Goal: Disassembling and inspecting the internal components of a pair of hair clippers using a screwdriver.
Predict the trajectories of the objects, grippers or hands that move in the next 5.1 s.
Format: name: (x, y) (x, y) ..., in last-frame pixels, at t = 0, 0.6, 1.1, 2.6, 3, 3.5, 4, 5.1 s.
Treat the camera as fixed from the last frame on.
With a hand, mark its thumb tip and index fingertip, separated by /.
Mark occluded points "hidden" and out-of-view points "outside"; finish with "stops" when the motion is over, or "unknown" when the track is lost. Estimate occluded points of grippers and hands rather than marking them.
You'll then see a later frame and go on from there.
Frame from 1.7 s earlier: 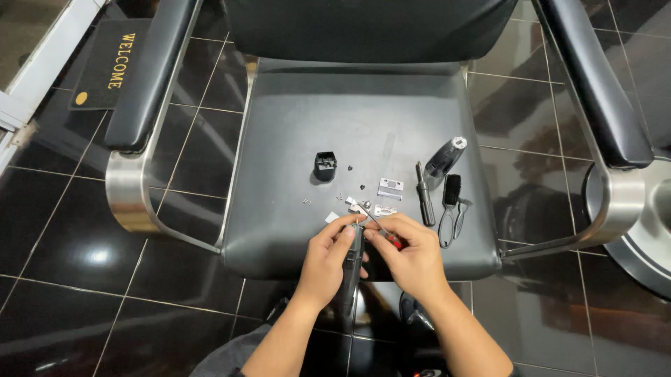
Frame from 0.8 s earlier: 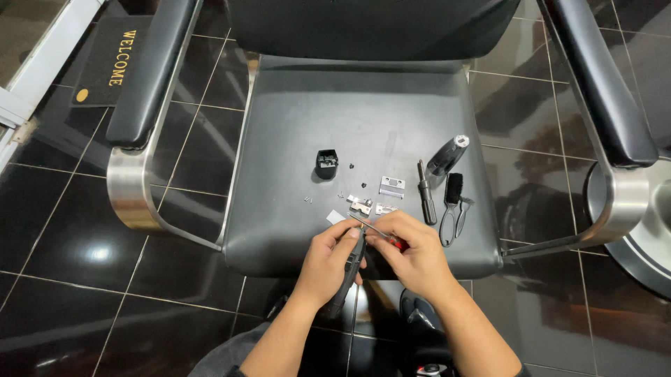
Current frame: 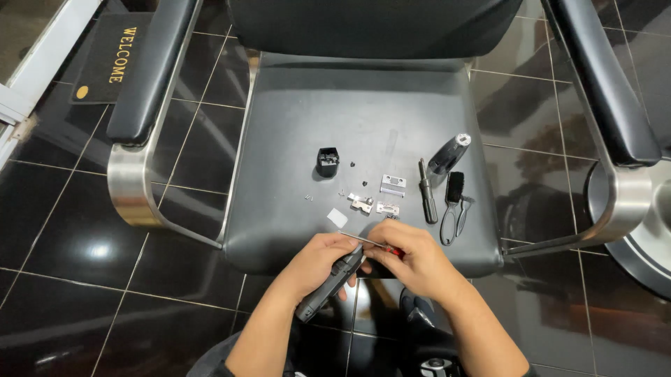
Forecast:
black hair clipper inner body: (329, 284) (330, 284) (331, 284) (334, 281) (336, 282) (343, 279) (344, 278) (326, 258)
red-handled screwdriver: (376, 245) (377, 245) (372, 239) (370, 234) (373, 233) (379, 230) (377, 230) (385, 229)
left hand: (354, 241)/(369, 252) (352, 240)/(370, 252) (354, 240)/(373, 247) (357, 239)/(374, 245) (357, 239)/(374, 244) (357, 235)/(375, 240) (359, 232)/(377, 235) (328, 216)/(345, 209)
right hand: (371, 254)/(370, 245) (371, 254)/(368, 245) (369, 251)/(368, 245) (370, 248)/(372, 243) (372, 247)/(375, 244) (372, 241)/(374, 237) (374, 242)/(374, 234) (394, 236)/(386, 225)

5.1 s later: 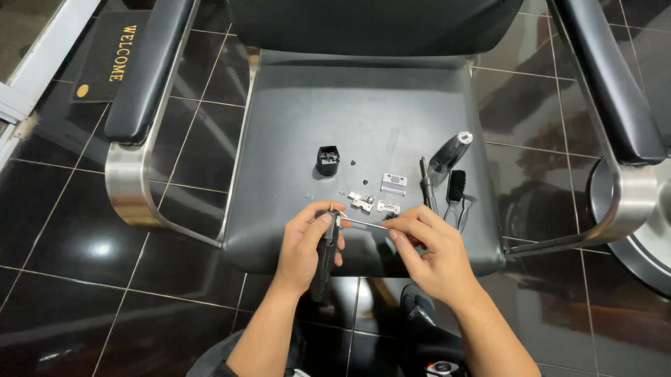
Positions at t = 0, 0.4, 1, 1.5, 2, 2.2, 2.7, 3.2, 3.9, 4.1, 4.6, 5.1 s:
left hand: (327, 214)/(344, 207) (330, 216)/(346, 209) (326, 216)/(348, 210) (331, 217)/(349, 210) (332, 217)/(351, 211) (334, 219)/(352, 213) (335, 218)/(353, 213) (340, 220)/(355, 215) (343, 222)/(357, 218) stops

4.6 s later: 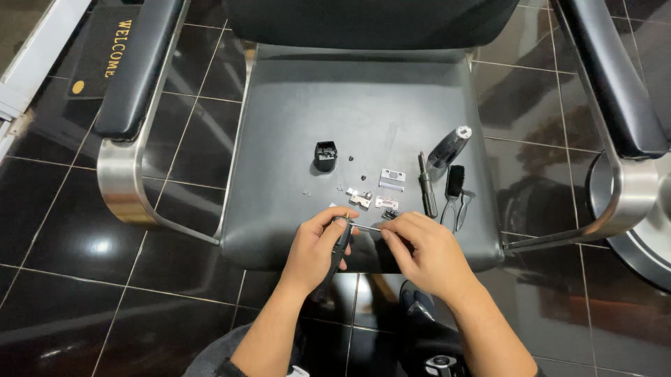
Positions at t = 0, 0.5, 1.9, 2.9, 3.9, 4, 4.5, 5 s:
black hair clipper inner body: (334, 260) (334, 260) (314, 256) (320, 258) stops
red-handled screwdriver: (389, 231) (390, 234) (371, 228) stops
left hand: (344, 220)/(358, 216) (343, 220)/(359, 217) (335, 220)/(339, 216) (320, 212)/(342, 209) (329, 215)/(346, 213) (329, 215)/(346, 212) (330, 216)/(347, 213) (335, 218)/(344, 213)
right hand: (387, 234)/(383, 228) (385, 237)/(383, 230) (366, 232)/(364, 222) (364, 228)/(362, 219) (368, 230)/(365, 221) stops

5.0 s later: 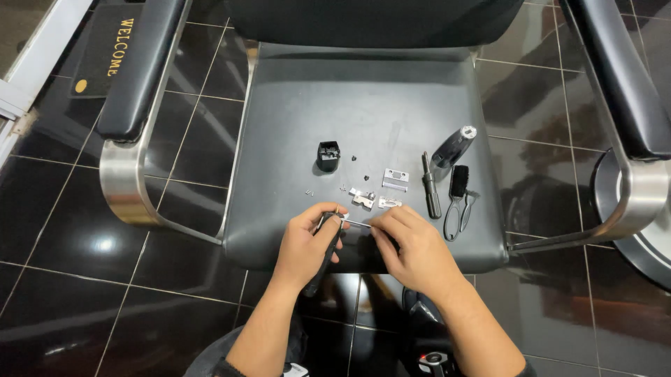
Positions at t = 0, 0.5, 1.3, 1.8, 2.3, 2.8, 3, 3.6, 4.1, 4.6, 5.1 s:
black hair clipper inner body: (323, 256) (323, 257) (325, 256) (342, 263) (339, 262) (337, 266) (337, 267) (339, 267) (328, 275) (319, 277) (318, 277)
red-handled screwdriver: (379, 227) (380, 231) (384, 229) (388, 230) (381, 233) (380, 233) (380, 234) (379, 233) (380, 239) (367, 240) (368, 240)
left hand: (338, 218)/(347, 213) (341, 222)/(348, 218) (335, 222)/(350, 213) (347, 229)/(362, 217) (346, 228)/(359, 215) (346, 228)/(362, 218) (346, 229)/(360, 219) (345, 226)/(359, 218) (342, 232)/(362, 231) (339, 236)/(357, 244) (337, 236)/(355, 246)
right hand: (376, 232)/(369, 221) (378, 236)/(373, 227) (382, 234)/(381, 226) (371, 235)/(372, 226) (363, 234)/(365, 222) (365, 235)/(367, 224) (365, 236)/(366, 224) (366, 232)/(360, 218) (368, 241)/(360, 230) (356, 246)/(358, 235) (356, 245)/(359, 236)

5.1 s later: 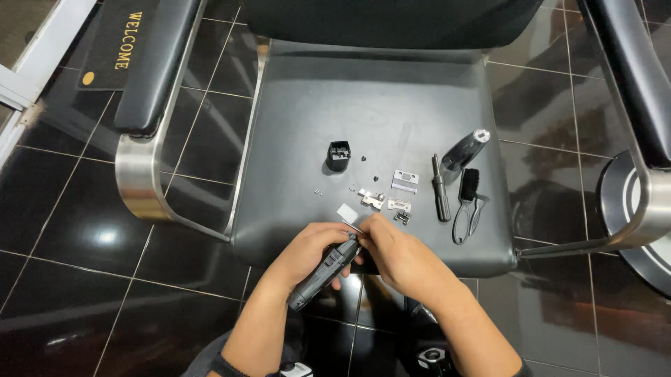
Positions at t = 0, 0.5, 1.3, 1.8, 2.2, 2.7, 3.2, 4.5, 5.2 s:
black hair clipper inner body: (324, 274) (325, 278) (327, 277) (327, 277) (328, 273) (332, 268) (298, 250) (339, 268) (385, 284)
red-handled screwdriver: (375, 239) (375, 242) (377, 239) (373, 239) (374, 234) (380, 226) (348, 193) (417, 210) (422, 211)
left hand: (344, 234)/(361, 245) (353, 234)/(364, 247) (348, 232)/(367, 239) (350, 233)/(366, 244) (348, 225)/(365, 237) (344, 221)/(363, 230) (287, 204)/(310, 203) (333, 217)/(355, 222) (376, 235)/(404, 225)
right hand: (363, 243)/(366, 234) (360, 249)/(365, 237) (362, 242)/(360, 235) (361, 243)/(363, 241) (364, 236)/(364, 232) (365, 227)/(368, 221) (336, 198)/(347, 194) (419, 210)/(429, 200) (420, 220)/(427, 207)

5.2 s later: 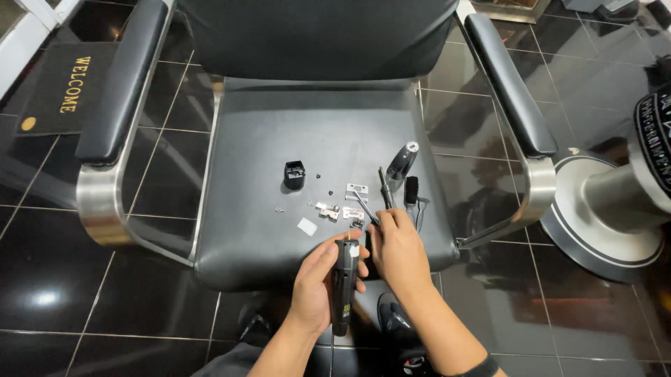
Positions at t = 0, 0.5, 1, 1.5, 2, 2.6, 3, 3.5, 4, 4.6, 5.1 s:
black hair clipper inner body: (345, 287) (342, 281) (337, 278) (341, 251) (347, 253) (353, 260) (351, 257) (340, 266) (344, 271) stops
red-handled screwdriver: (371, 217) (376, 208) (377, 210) (380, 201) stops
left hand: (332, 243)/(358, 232) (327, 236)/(357, 226) (321, 238)/(350, 223) (350, 253)/(344, 224) (359, 259)/(350, 223) (364, 269)/(355, 238) (357, 261)/(355, 237) (329, 240)/(351, 237) (335, 237)/(360, 249) (344, 238)/(364, 251) (342, 237)/(365, 247)
right hand: (373, 227)/(378, 214) (372, 216)/(380, 213) (383, 232)/(387, 226) (356, 254)/(338, 244) (365, 252)/(344, 252) (372, 261)/(349, 254) (369, 254)/(348, 252) (344, 276)/(353, 229) (342, 266)/(359, 236) (346, 266)/(367, 242) (346, 263)/(367, 241)

